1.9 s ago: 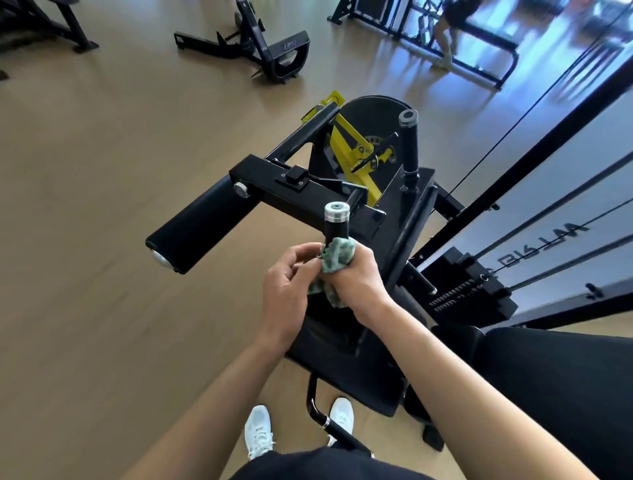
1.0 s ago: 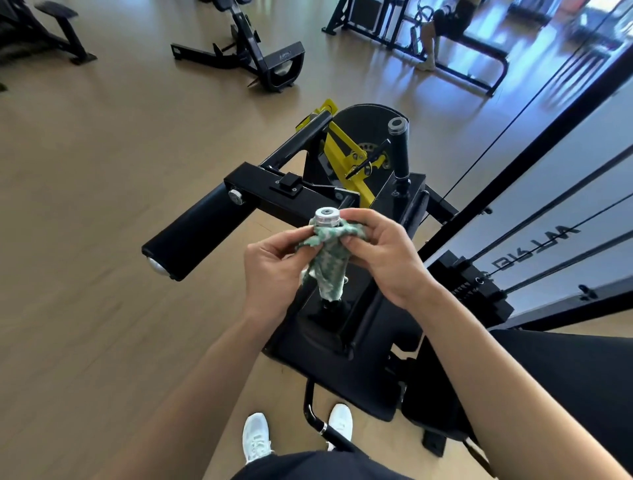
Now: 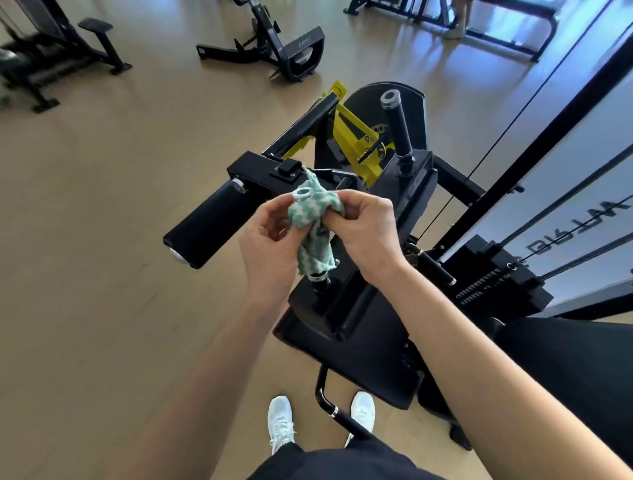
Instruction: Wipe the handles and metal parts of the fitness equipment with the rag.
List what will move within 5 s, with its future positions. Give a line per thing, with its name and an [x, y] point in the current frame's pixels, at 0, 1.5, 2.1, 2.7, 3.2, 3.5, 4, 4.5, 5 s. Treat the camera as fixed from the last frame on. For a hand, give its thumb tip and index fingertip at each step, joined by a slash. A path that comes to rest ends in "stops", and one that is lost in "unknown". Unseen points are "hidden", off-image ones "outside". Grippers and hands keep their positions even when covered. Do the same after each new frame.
green striped rag: [315, 220] [394, 145] [389, 111] [388, 111] [400, 129] [396, 126] [390, 108] [393, 111] [424, 167]
left hand: [309, 217]/[298, 199] [396, 148]/[392, 147] [380, 122]/[375, 105] [386, 117]/[375, 106] [391, 126]/[390, 116] [391, 130]/[387, 120] [385, 109]/[374, 103] [395, 107]/[391, 100] [431, 171]/[433, 174]
right hand: [323, 218]/[319, 204] [404, 151]/[410, 121] [405, 108]/[393, 88] [396, 100]/[390, 84] [403, 136]/[396, 104] [404, 133]/[395, 123] [398, 111]/[388, 89] [401, 120]/[393, 95] [434, 184]/[424, 162]

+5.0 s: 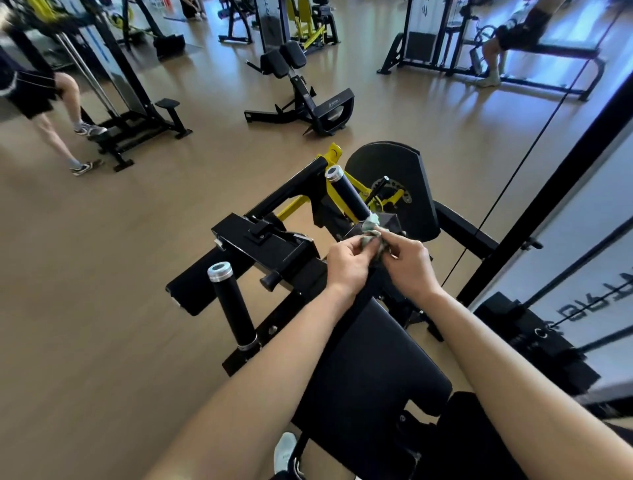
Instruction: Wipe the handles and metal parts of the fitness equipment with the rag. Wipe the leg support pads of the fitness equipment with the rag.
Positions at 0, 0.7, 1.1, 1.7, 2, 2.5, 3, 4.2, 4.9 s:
green striped rag: [371, 236] [341, 444] outside [115, 390] [141, 322] [182, 269] [197, 264] [248, 237] [190, 289]
left hand: [376, 241]/[381, 243] [331, 454]/[335, 433] [186, 458]/[188, 465] [108, 361]/[109, 368] [128, 304]/[130, 309] [173, 254]/[177, 258] [188, 259]/[199, 260] [257, 215]/[273, 210] [253, 217]/[271, 212]
right hand: [383, 253]/[373, 231] [345, 436]/[353, 443] outside [135, 392]/[143, 392] [161, 323]/[171, 329] [204, 268]/[200, 265] [181, 268]/[207, 255] [249, 227]/[264, 237] [204, 280]/[208, 298]

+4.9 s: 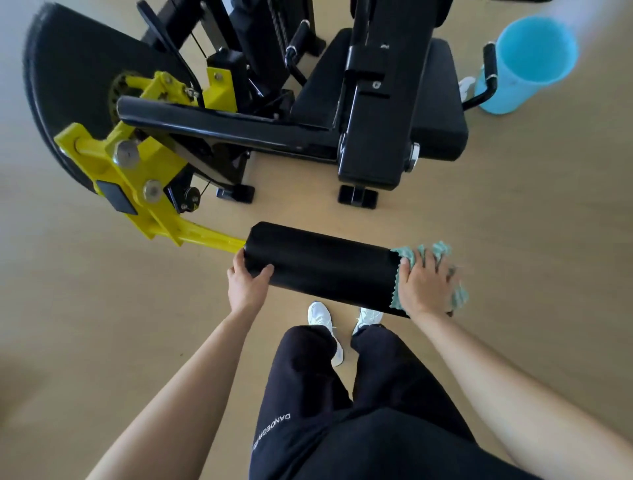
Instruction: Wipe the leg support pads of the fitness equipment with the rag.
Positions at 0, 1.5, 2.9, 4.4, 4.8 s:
green striped rag: [425, 277] [319, 258] [287, 250] [305, 250] [431, 277]
left hand: [268, 264]/[243, 248] [253, 274]/[248, 262] [253, 272]/[245, 264] [254, 263]/[245, 253] [253, 265]/[244, 255]
right hand: [408, 259]/[417, 253] [277, 256]/[286, 234] [245, 250]/[252, 227] [271, 244]/[278, 227] [421, 256]/[435, 256]

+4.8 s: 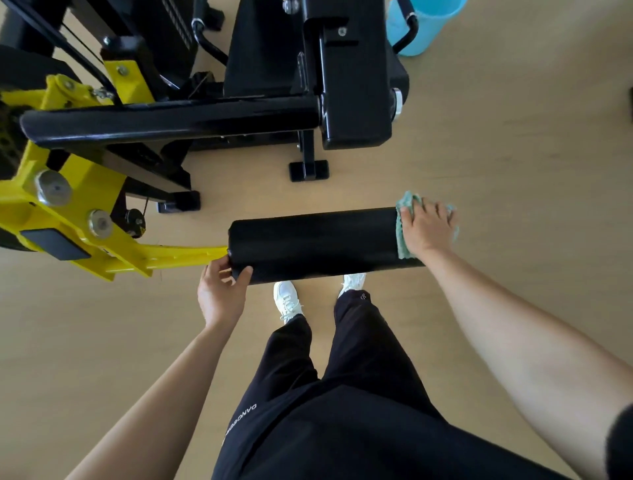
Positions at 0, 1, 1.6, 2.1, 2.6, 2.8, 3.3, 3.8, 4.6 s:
green striped rag: [420, 224] [354, 233] [407, 233] [268, 238] [408, 225] [410, 225] [269, 232] [372, 229] [297, 227]
left hand: [246, 269]/[232, 262] [236, 277]/[236, 274] [244, 253]/[230, 246] [241, 281]/[237, 279] [236, 257]/[225, 259] [243, 247]/[228, 242] [248, 284]/[238, 277] [247, 264]/[230, 266] [251, 279]/[236, 275]
right hand: [408, 207]/[416, 203] [325, 222]/[339, 217] [368, 231]/[377, 212] [227, 269]/[220, 245] [385, 210]/[397, 207] [390, 207]/[398, 206] [238, 244]/[232, 227] [347, 207]/[360, 213] [259, 233]/[259, 219]

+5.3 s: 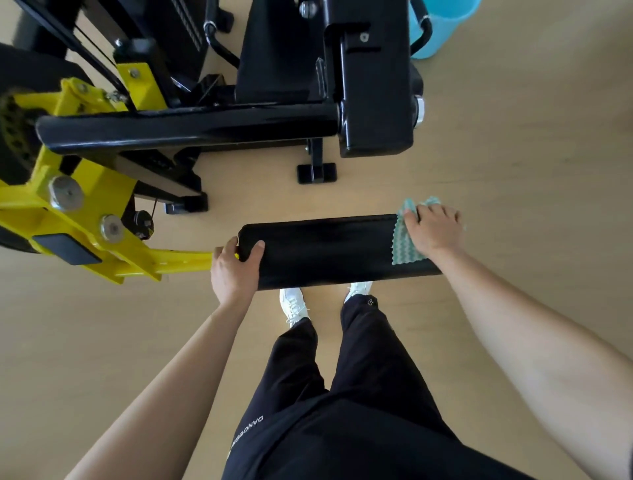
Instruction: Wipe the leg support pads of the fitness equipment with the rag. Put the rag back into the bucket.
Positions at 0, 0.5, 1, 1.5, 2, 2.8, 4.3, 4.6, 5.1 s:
green striped rag: [417, 230] [358, 234] [328, 246] [385, 238] [311, 245] [309, 262] outside outside outside
left hand: [257, 241]/[236, 238] [261, 267]/[241, 261] [248, 274]/[239, 270] [264, 261]/[241, 256] [260, 285]/[245, 277] [274, 303]/[247, 280] [617, 124]/[621, 119] [625, 52]/outside outside
right hand: [411, 208]/[420, 216] [320, 230]/[324, 219] [314, 236]/[322, 222] [364, 217]/[369, 216] [300, 232]/[305, 221] [302, 283]/[292, 259] outside outside outside

